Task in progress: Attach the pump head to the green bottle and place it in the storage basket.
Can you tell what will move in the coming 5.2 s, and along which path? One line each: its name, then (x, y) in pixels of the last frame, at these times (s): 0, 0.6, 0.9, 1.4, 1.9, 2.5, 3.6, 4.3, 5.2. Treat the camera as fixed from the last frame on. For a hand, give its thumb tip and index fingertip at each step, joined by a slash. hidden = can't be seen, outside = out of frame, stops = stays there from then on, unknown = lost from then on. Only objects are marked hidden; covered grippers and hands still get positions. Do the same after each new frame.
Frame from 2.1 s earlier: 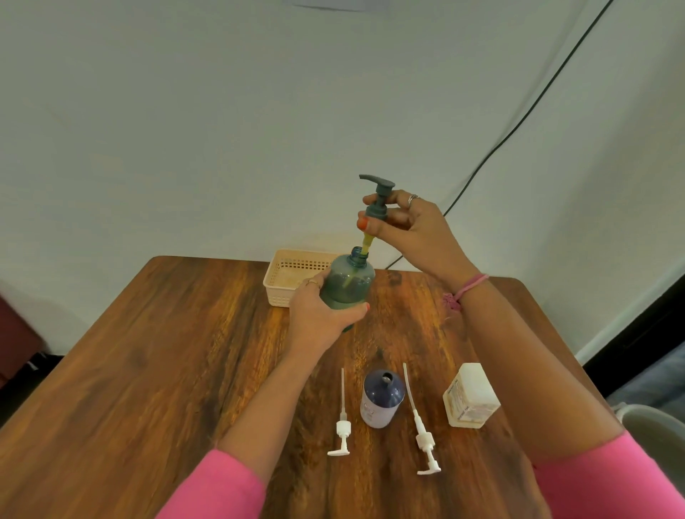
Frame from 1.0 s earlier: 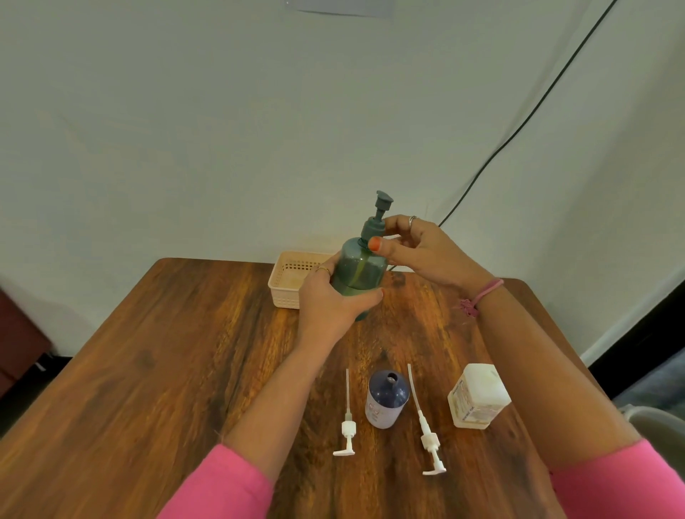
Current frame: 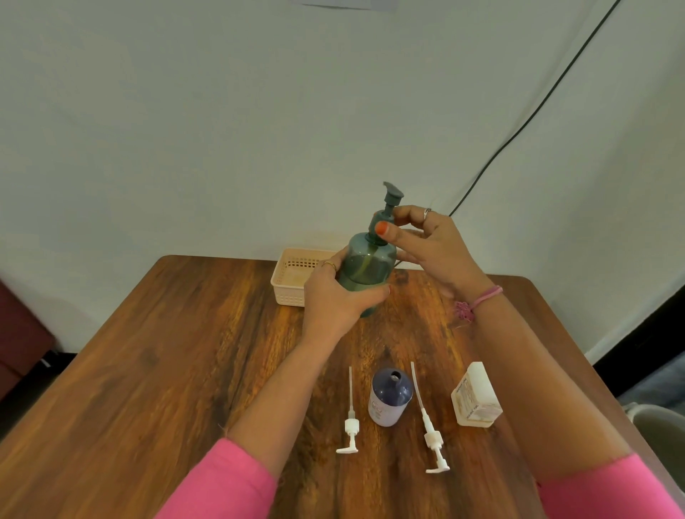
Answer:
green translucent bottle: (366, 266) (368, 268) (368, 269) (366, 271) (360, 272) (360, 275) (354, 279) (356, 277) (340, 272)
dark green pump head: (383, 218) (388, 222) (388, 224) (383, 226) (377, 227) (376, 228) (368, 232) (373, 228) (349, 226)
left hand: (392, 283)/(364, 250) (397, 287)/(365, 251) (395, 288)/(367, 253) (394, 290)/(366, 255) (388, 288)/(356, 253) (387, 290)/(354, 258) (370, 314)/(349, 271) (377, 307)/(348, 269) (359, 296)/(330, 264)
right hand: (381, 227)/(378, 218) (382, 230)/(380, 222) (387, 238)/(375, 219) (370, 242)/(372, 227) (358, 245)/(364, 232) (367, 247)/(361, 228) (361, 248)/(352, 236) (361, 241)/(353, 231) (327, 276)/(362, 236)

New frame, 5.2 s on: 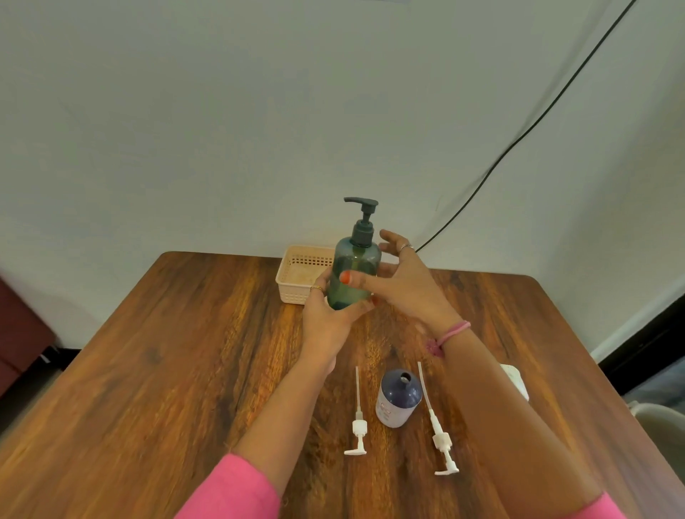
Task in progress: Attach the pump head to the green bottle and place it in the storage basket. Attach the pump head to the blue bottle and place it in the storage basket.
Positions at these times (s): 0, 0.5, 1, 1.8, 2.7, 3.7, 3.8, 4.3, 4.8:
green translucent bottle: (353, 273) (329, 262) (316, 250) (302, 271) stops
dark green pump head: (364, 226) (341, 224) (320, 223) (304, 251) stops
short white pump head: (360, 426) (360, 426) (360, 426) (360, 426) (360, 426) (359, 428) (363, 428) (445, 323) (463, 301)
left hand: (372, 298)/(341, 264) (345, 287)/(313, 253) (289, 287)/(276, 277) (277, 306)/(274, 299) (293, 342)/(292, 331) (333, 390)/(331, 377) (331, 390)/(328, 375) (405, 421)/(369, 375) (422, 407)/(383, 370)
right hand: (342, 278)/(375, 236) (314, 263)/(342, 246) (304, 250)/(324, 238) (291, 274)/(308, 264) (330, 312)/(325, 296) (372, 442)/(351, 427) (371, 436)/(355, 425) (455, 321)/(442, 310) (473, 294)/(461, 282)

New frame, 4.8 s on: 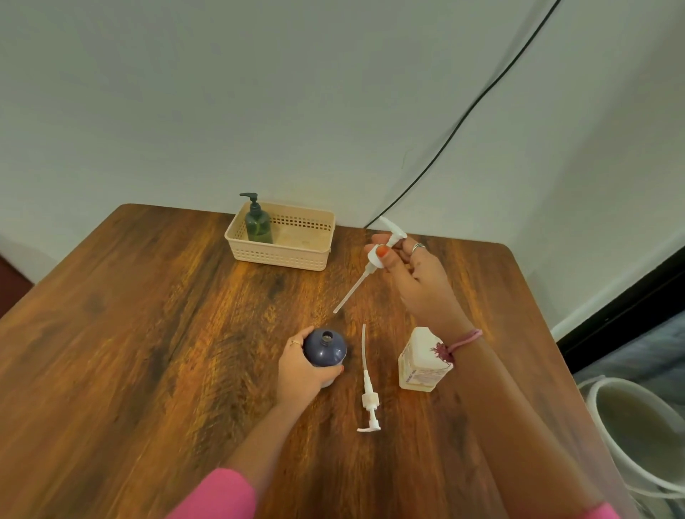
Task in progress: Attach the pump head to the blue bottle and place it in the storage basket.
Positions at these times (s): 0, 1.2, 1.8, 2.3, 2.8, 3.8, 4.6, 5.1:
blue bottle with pale label: (324, 354) (339, 306) (343, 304) (337, 304) (342, 298) (348, 299) (341, 286) (320, 286)
short white pump head: (377, 257) (347, 261) (354, 258) (348, 260) (353, 256) (363, 253) (351, 250) (322, 241)
left hand: (344, 367)/(312, 329) (369, 313)/(322, 254) (372, 313)/(323, 253) (366, 310)/(321, 252) (371, 306)/(327, 248) (376, 300)/(330, 247) (367, 291)/(328, 240) (328, 299)/(301, 229)
right hand: (381, 248)/(372, 235) (345, 257)/(330, 244) (341, 280)/(349, 254) (330, 279)/(339, 246) (341, 277)/(339, 245) (347, 266)/(347, 245) (336, 261)/(343, 241) (334, 291)/(339, 231)

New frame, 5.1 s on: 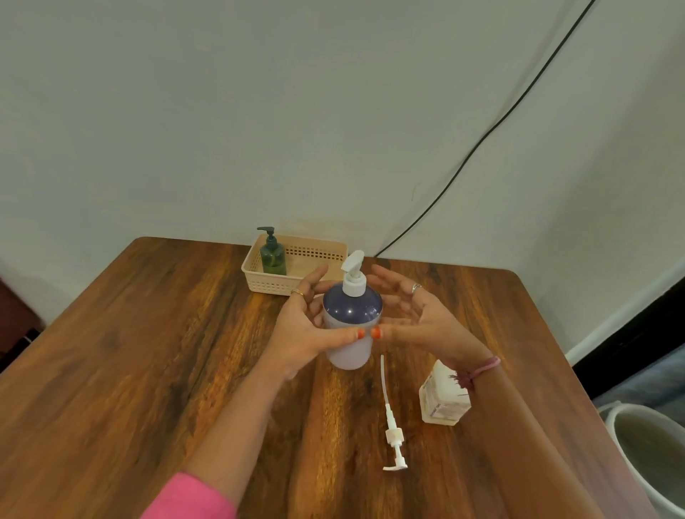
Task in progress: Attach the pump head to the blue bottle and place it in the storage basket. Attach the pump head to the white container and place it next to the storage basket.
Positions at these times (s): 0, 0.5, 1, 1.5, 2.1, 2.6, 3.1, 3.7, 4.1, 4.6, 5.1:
blue bottle with pale label: (351, 323) (327, 295) (320, 246) (318, 256) (317, 261) stops
short white pump head: (354, 280) (335, 260) (327, 226) (322, 240) (320, 245) stops
long white pump head: (394, 434) (394, 434) (394, 434) (394, 434) (394, 434) (394, 434) (395, 435) (411, 420) (514, 339) (553, 310) (516, 264)
white rectangular container: (444, 394) (444, 394) (444, 394) (444, 394) (444, 394) (444, 394) (444, 394) (444, 394) (444, 394) (454, 390) (412, 364)
left hand: (361, 337)/(331, 268) (323, 305)/(319, 259) (288, 267)/(287, 253) (279, 283)/(280, 275) (280, 296)/(282, 287) (289, 344)/(294, 329) (330, 402)/(336, 385) (366, 409)/(370, 391) (434, 415)/(409, 365) (465, 407)/(443, 362) (420, 379)/(404, 331)
right hand: (370, 330)/(370, 270) (314, 305)/(333, 259) (306, 254)/(332, 229) (305, 264)/(329, 244) (308, 272)/(328, 253) (344, 322)/(364, 291) (405, 439)/(385, 412) (414, 432)/(405, 415) (520, 341)/(509, 329) (558, 309)/(551, 298) (519, 259)/(509, 246)

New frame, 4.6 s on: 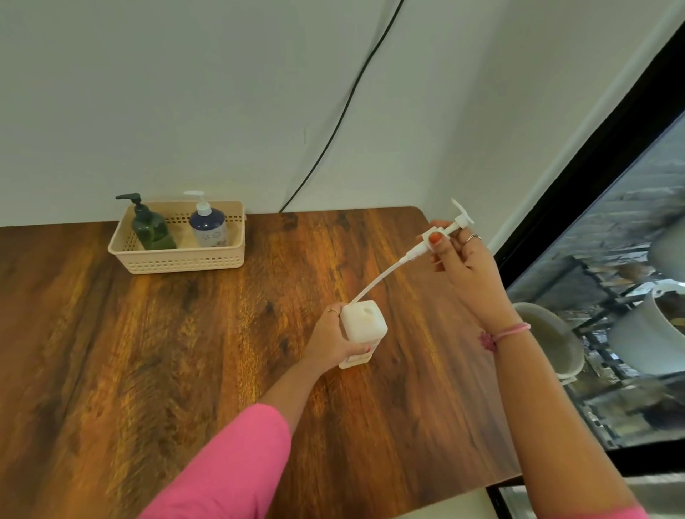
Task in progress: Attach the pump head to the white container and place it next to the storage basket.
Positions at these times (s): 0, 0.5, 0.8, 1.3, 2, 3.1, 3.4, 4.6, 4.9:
long white pump head: (432, 239) (390, 197) (342, 182) (264, 218) (221, 232) (208, 234) (203, 228) stops
white rectangular container: (362, 332) (312, 318) (273, 308) (236, 301) (204, 305) (186, 307) stops
left hand: (372, 346)/(350, 308) (322, 331)/(301, 287) (287, 324)/(265, 275) (255, 310)/(230, 254) (227, 311)/(205, 249) (208, 313)/(186, 249) (209, 306)/(177, 247) (205, 312)/(181, 249) (204, 317)/(188, 251)
right hand: (434, 237)/(429, 227) (387, 191)/(380, 178) (338, 176)/(330, 163) (252, 221)/(242, 201) (207, 239)/(190, 216) (184, 255)/(197, 225) (165, 245)/(205, 220) (180, 239)/(181, 207) (194, 236)/(187, 205)

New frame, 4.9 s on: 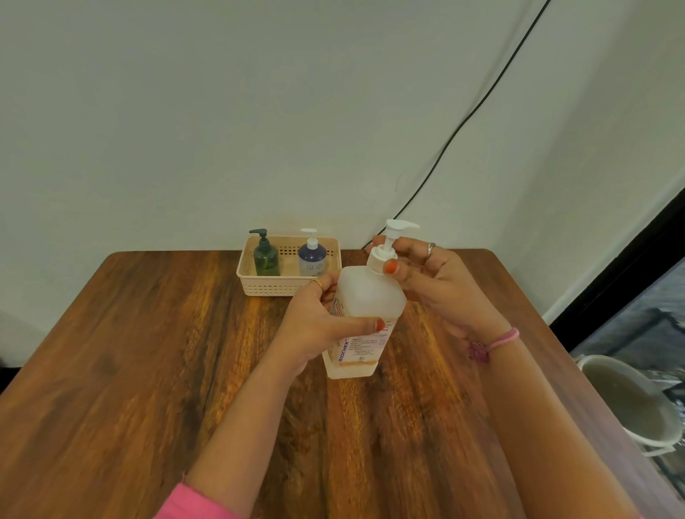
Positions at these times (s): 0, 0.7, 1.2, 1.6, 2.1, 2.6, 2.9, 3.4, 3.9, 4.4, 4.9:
long white pump head: (382, 257) (381, 252) (381, 253) (384, 254) (391, 262) stops
left hand: (383, 329)/(353, 277) (386, 321)/(348, 270) (383, 318)/(343, 267) (382, 319)/(346, 267) (386, 326)/(353, 272) (385, 332)/(357, 277) (386, 331)/(360, 277) (386, 328)/(356, 273) (387, 330)/(361, 277) (390, 328)/(363, 279) (391, 323)/(363, 273)
right hand: (392, 266)/(376, 242) (383, 266)/(382, 245) (376, 265)/(371, 239) (381, 269)/(384, 247) (376, 280)/(383, 254) (373, 285)/(382, 258) (374, 280)/(381, 255) (378, 279)/(381, 252) (379, 276)/(371, 251) (368, 275)/(381, 261) (364, 274)/(378, 256)

